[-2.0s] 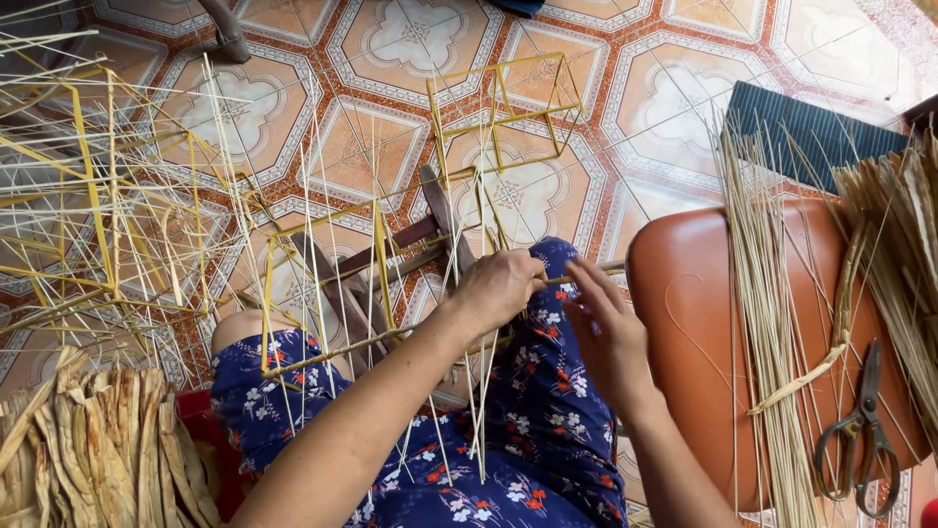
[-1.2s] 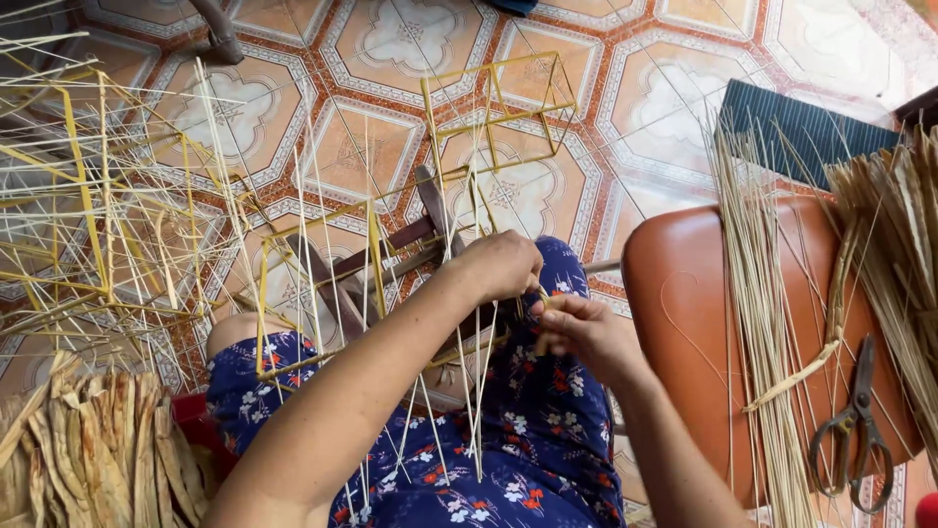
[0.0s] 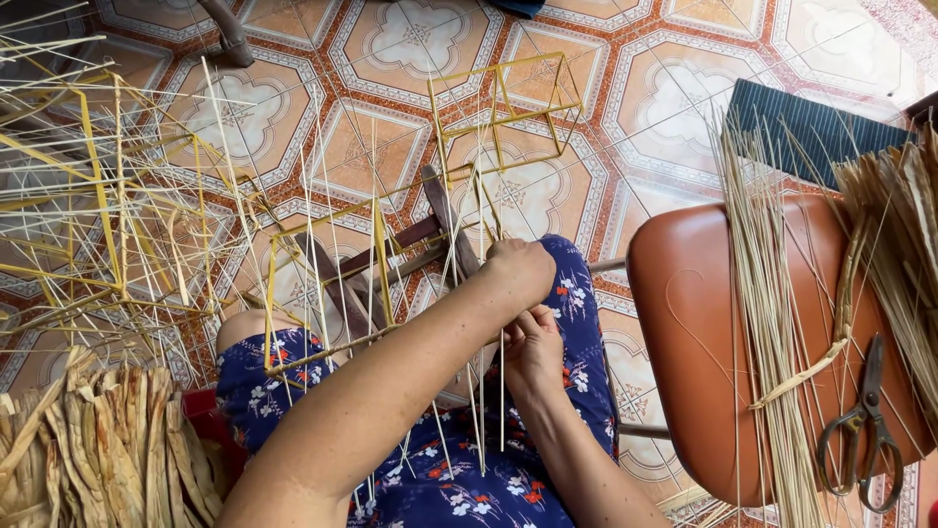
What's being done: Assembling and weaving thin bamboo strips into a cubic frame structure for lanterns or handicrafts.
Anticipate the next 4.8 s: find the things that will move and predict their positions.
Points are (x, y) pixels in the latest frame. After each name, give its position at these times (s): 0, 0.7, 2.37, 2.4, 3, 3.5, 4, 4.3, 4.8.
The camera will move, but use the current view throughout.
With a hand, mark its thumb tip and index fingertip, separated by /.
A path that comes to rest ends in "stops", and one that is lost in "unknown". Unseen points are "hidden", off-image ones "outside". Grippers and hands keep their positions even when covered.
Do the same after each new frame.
yellow wire frame with bamboo spokes: (384, 271) (381, 274) (473, 258) (474, 258) (401, 262) (358, 206) (338, 147) (337, 175) (320, 155)
short dried fiber strip: (522, 305) (532, 300) (629, 232) (630, 231) (605, 250) (522, 219) (448, 143) (424, 155) (409, 145)
left hand: (534, 281)/(530, 278) (525, 285)/(523, 279) (370, 299)/(345, 274) (346, 305)/(313, 280) (288, 335)/(321, 323) (286, 288)/(300, 278) (287, 204)/(293, 199) (282, 213)/(288, 212) (394, 153)/(391, 150)

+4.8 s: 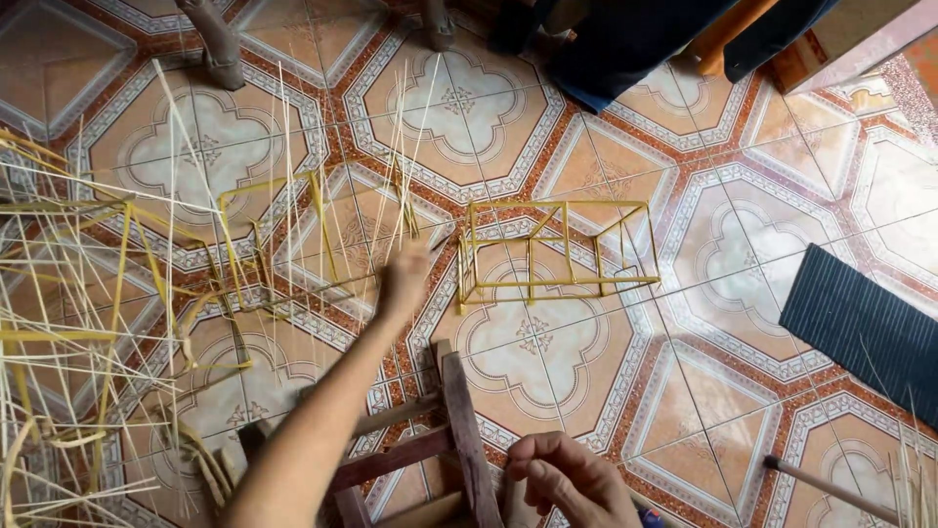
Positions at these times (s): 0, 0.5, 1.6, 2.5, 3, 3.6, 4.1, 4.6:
yellow wire box frame: (554, 254) (574, 243) outside outside (479, 424) (514, 361) outside outside
left hand: (422, 257)/(419, 250) (507, 280)/(497, 293) outside outside outside outside outside outside
right hand: (539, 464)/(521, 456) (534, 437)/(520, 430) (581, 512)/(558, 467) (612, 474)/(610, 444) unknown

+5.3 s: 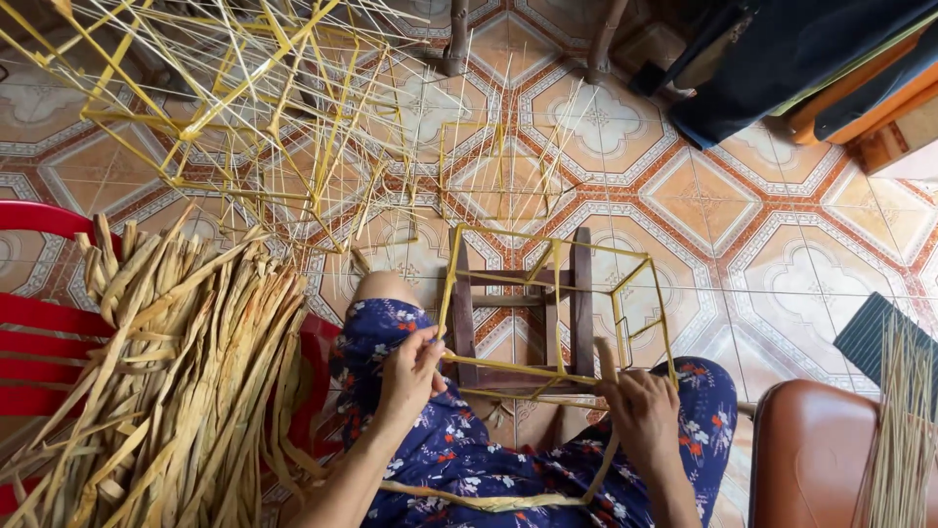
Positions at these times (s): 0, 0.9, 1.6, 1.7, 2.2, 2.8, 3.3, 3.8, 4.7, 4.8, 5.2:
long flat dried fiber strip: (550, 499) hidden (632, 459) (635, 462) (493, 394) (509, 369) (531, 309) (469, 269) (497, 305) (573, 245) (462, 276)
left hand: (441, 342)/(445, 332) (405, 342)/(414, 331) (432, 353)/(437, 342) (432, 351)/(436, 349) (434, 367)/(440, 354) (447, 368)/(442, 359) (456, 357)/(445, 356) (458, 346)/(451, 344) (471, 366)/(460, 359) (468, 351)/(459, 359) (462, 344)/(457, 355)

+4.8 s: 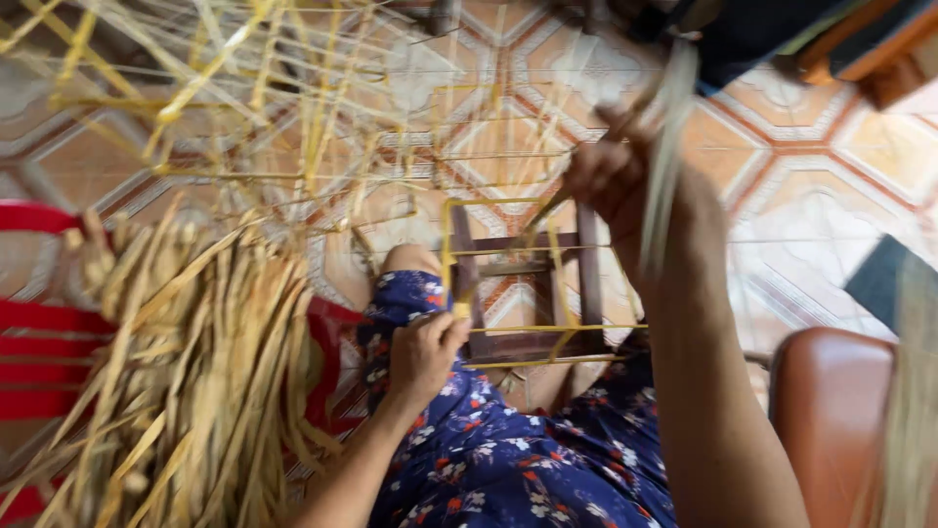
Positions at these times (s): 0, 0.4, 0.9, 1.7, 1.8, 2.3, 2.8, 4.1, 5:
long flat dried fiber strip: (564, 198) (456, 244) (448, 239) (445, 262) (443, 264) (434, 252) (434, 253) (449, 242) (492, 345)
thin bamboo stick: hidden hidden hidden hidden (721, 249) (455, 340) (452, 330) (437, 351) (459, 340)
left hand: (466, 318)/(459, 327) (461, 311)/(457, 324) (455, 317)/(453, 319) (454, 313)/(450, 318) (453, 311)/(451, 318) (447, 302)/(451, 305) (447, 300)/(449, 305) (445, 310)/(463, 297) (457, 323)/(459, 321)
right hand: (641, 158)/(590, 154) (787, 413)/(776, 396) (844, 495)/(848, 503) (828, 305)/(819, 313) (747, 224)/(753, 234) (490, 218)/(486, 225) (483, 218)/(478, 225) (450, 321)/(448, 299) (522, 350)/(517, 371)

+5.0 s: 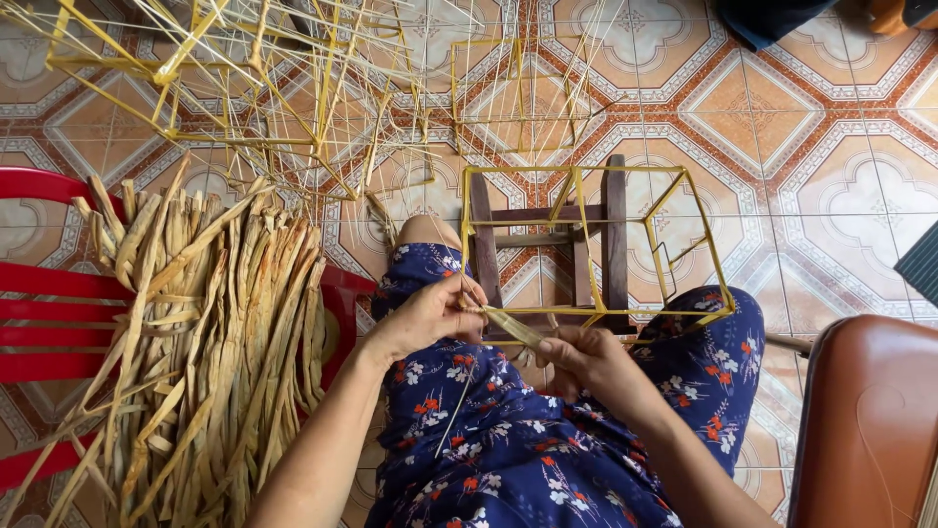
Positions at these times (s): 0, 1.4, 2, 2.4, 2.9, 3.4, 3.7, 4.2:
long flat dried fiber strip: (516, 329) (512, 319) (572, 203) (528, 240) (531, 236) (517, 231) (510, 224) (509, 209)
thin bamboo stick: (481, 323) (466, 293) (473, 313) (467, 302) (467, 299) (468, 298) (468, 286) (463, 281)
thin bamboo stick: hidden hidden hidden hidden outside (733, 308) (589, 205) (495, 266)
left hand: (480, 305)/(482, 303) (485, 293)/(478, 285) (497, 312)/(498, 306) (492, 303)/(483, 320) (488, 302)/(483, 317) (488, 294)/(488, 298) (487, 284)/(490, 292) (481, 282)/(485, 288)
right hand: (547, 335)/(541, 356) (536, 332)/(534, 337) (611, 198)/(569, 186) (934, 478)/outside outside (902, 238)/(907, 241) (615, 176)/(610, 182) (500, 248)/(499, 255)

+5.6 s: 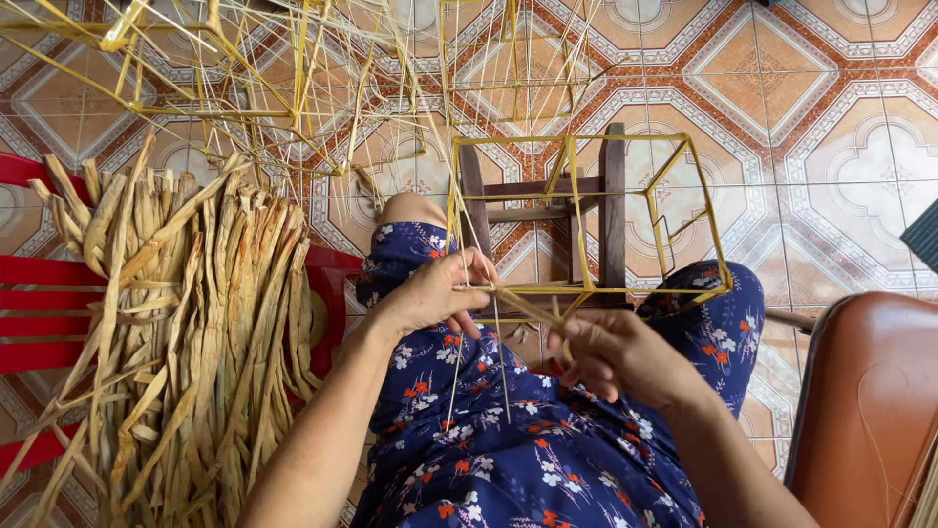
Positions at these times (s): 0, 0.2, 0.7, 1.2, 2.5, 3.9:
yellow wire box frame: (583, 223) (585, 222) (584, 223) (585, 226) (577, 240) (575, 245)
long flat dried fiber strip: (535, 312) (548, 257) (536, 210) (532, 317) (527, 223) (526, 224)
left hand: (490, 287)/(492, 283) (506, 291)/(493, 286) (502, 280)/(495, 297) (494, 286)/(485, 253) (512, 291)/(509, 300) (514, 293)/(511, 303)
right hand: (568, 319)/(552, 345) (618, 242)/(557, 240) (512, 316)/(515, 286) (558, 336)/(556, 337) (915, 486)/(929, 502) outside

